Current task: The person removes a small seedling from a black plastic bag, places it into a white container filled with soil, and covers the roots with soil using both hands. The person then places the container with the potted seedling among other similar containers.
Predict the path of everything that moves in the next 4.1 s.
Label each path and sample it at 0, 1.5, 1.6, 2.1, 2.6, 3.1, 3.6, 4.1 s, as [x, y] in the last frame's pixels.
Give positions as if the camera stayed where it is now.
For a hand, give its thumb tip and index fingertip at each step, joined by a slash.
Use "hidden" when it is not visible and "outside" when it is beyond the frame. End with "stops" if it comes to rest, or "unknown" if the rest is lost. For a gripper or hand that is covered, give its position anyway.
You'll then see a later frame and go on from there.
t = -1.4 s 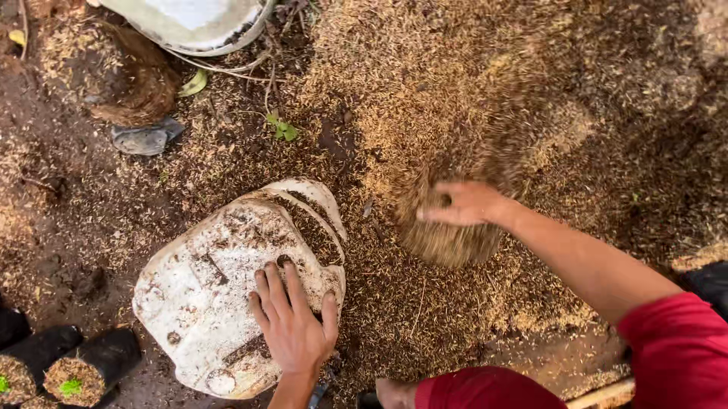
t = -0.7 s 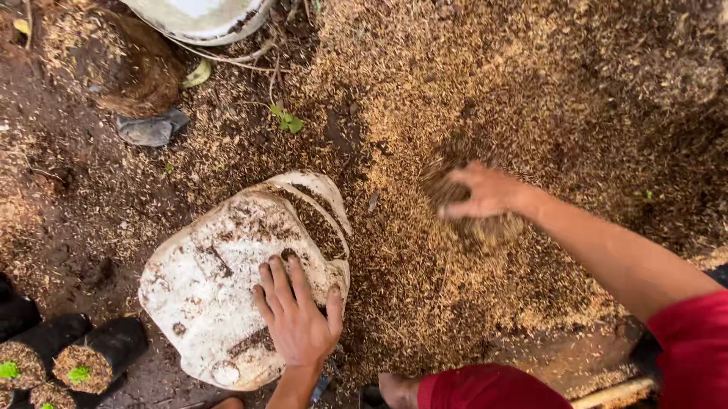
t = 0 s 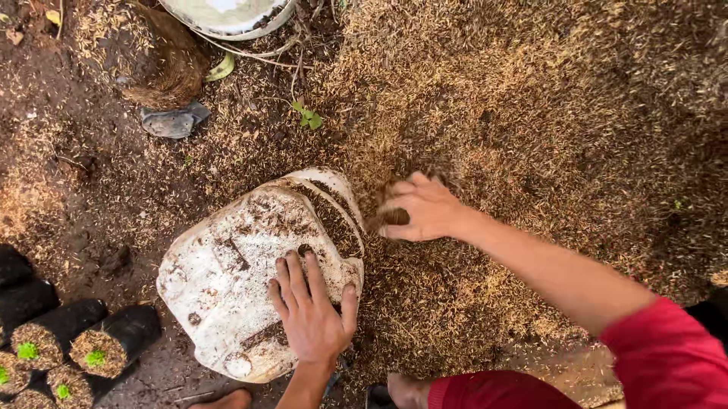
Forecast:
left hand: [347, 285]/[306, 253] [353, 300]/[309, 269] [353, 303]/[310, 270] [354, 310]/[310, 277] [348, 321]/[305, 285] [332, 349]/[307, 308] [343, 397]/[300, 349] outside/[293, 360]
right hand: [382, 227]/[377, 200] [551, 198]/[569, 188] [553, 207]/[595, 181] [461, 291]/[472, 248] outside/[392, 349] outside outside outside

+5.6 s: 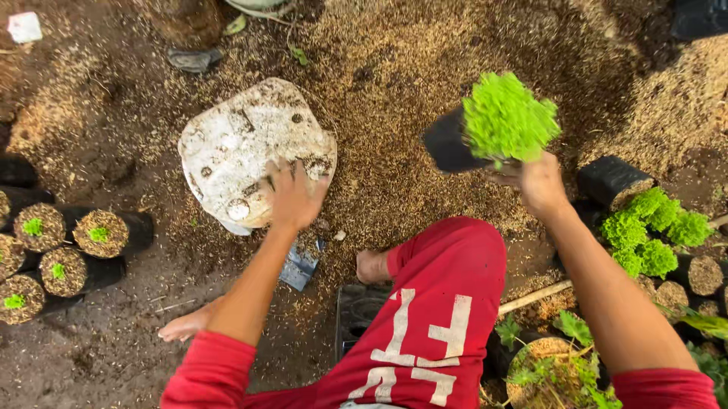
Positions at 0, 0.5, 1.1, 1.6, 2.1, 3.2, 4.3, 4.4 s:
green lettuce seedling: [508, 117] [389, 114] [411, 118] [415, 117] [406, 115] [415, 130] [399, 119] [401, 120]
black plastic seedling bag: [452, 142] [342, 155] [369, 150] [385, 153] [395, 153] [279, 227] [240, 248] [240, 248]
left hand: [329, 177]/[300, 151] [307, 143]/[305, 134] [374, 179]/[318, 133] [378, 198]/[356, 134] [387, 178]/[385, 160] [246, 240]/[243, 233] [385, 194]/[341, 156] [404, 179]/[362, 141]
right hand: [521, 138]/[498, 143] [386, 139]/[369, 124] [402, 114]/[358, 131] [404, 116]/[370, 133] [393, 115]/[366, 131] [385, 133]/[407, 130] [371, 131]/[376, 119] [372, 131]/[374, 122]

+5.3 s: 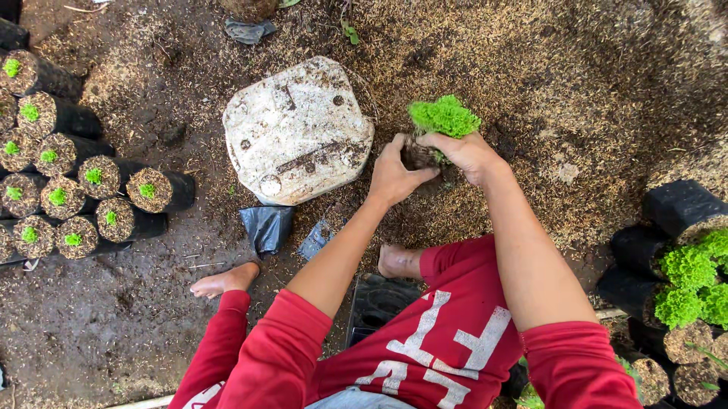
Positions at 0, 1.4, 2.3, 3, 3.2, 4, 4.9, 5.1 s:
green lettuce seedling: [444, 118] [450, 110] [441, 116] [285, 134] [190, 183] [231, 209] stops
left hand: [436, 172]/[412, 139] [430, 164]/[412, 142] [437, 164]/[408, 137] [307, 159]/[289, 148] [217, 191]/[192, 184] [392, 159]/[359, 177] [436, 143]/[413, 117] [446, 129]/[432, 84]
right hand: [413, 136]/[411, 118] [415, 129]/[422, 111] [405, 127]/[410, 115] [401, 123]/[412, 125] [406, 121]/[425, 126] [391, 147]/[435, 121] [424, 178]/[454, 137] [418, 177]/[472, 142]

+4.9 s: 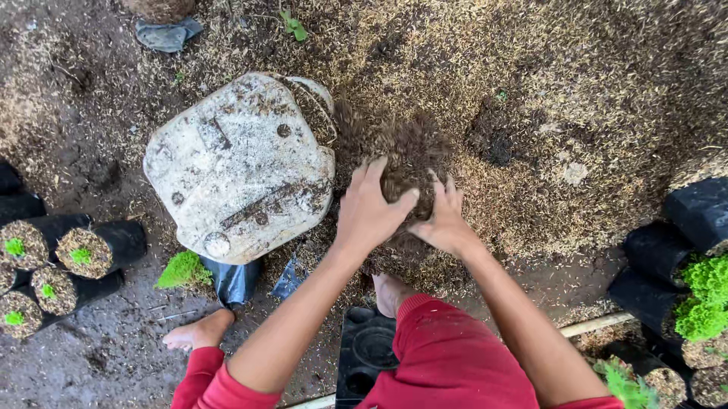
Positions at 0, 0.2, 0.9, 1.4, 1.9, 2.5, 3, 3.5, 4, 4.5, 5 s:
left hand: [414, 193]/[381, 153] [426, 163]/[403, 100] [490, 146]/[473, 95] [518, 171]/[524, 129] [491, 140]/[486, 110] [475, 61]/[443, 10] [479, 109]/[449, 84] [446, 120]/[420, 75] [432, 155]/[434, 145] [339, 218]/[308, 143] [333, 222]/[305, 144]
right hand: [404, 224]/[438, 164] [398, 221]/[461, 166] [424, 208]/[440, 195] [419, 214]/[419, 218] [425, 222]/[428, 231] [435, 228]/[434, 228] [428, 221]/[429, 221] [428, 219]/[428, 221] [429, 215]/[430, 219] [429, 214]/[434, 208] [372, 244]/[411, 201]

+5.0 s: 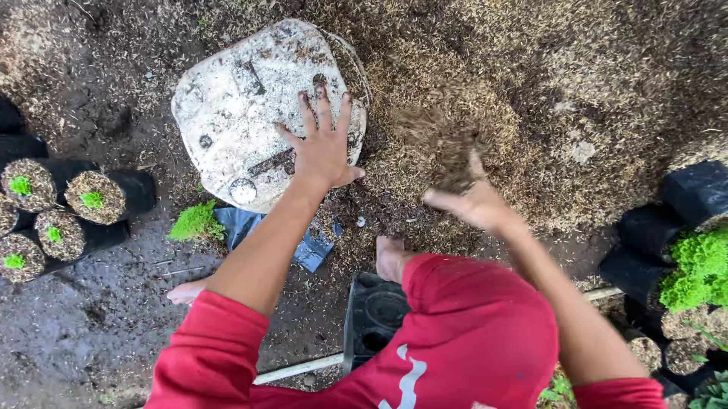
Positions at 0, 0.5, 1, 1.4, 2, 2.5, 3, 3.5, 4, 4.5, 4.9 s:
right hand: [412, 192]/[445, 159] [430, 174]/[442, 170] [367, 214]/[400, 148] [395, 196]/[419, 135] [375, 209]/[367, 181] [409, 177]/[443, 124] [410, 191]/[478, 197] [435, 179]/[478, 185] [444, 170]/[468, 191] [441, 149]/[468, 150] [461, 94]/[504, 83]

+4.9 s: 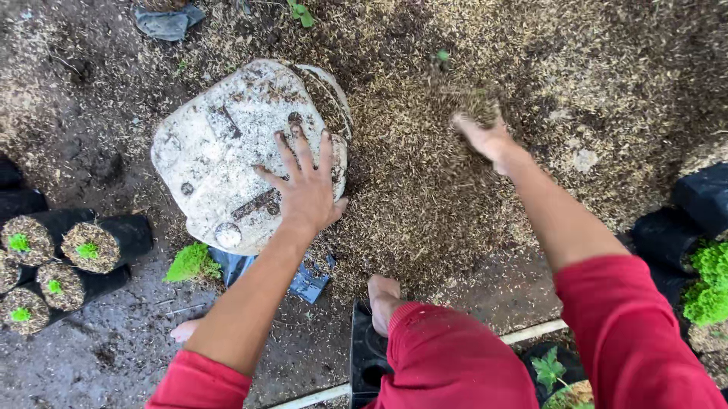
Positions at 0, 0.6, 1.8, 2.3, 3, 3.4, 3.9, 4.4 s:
right hand: [444, 120]/[491, 103] [388, 151]/[417, 72] [389, 190]/[389, 123] [378, 180]/[406, 133] [409, 187]/[457, 202] [422, 200]/[443, 228] [454, 182]/[485, 191] [475, 171]/[491, 179]

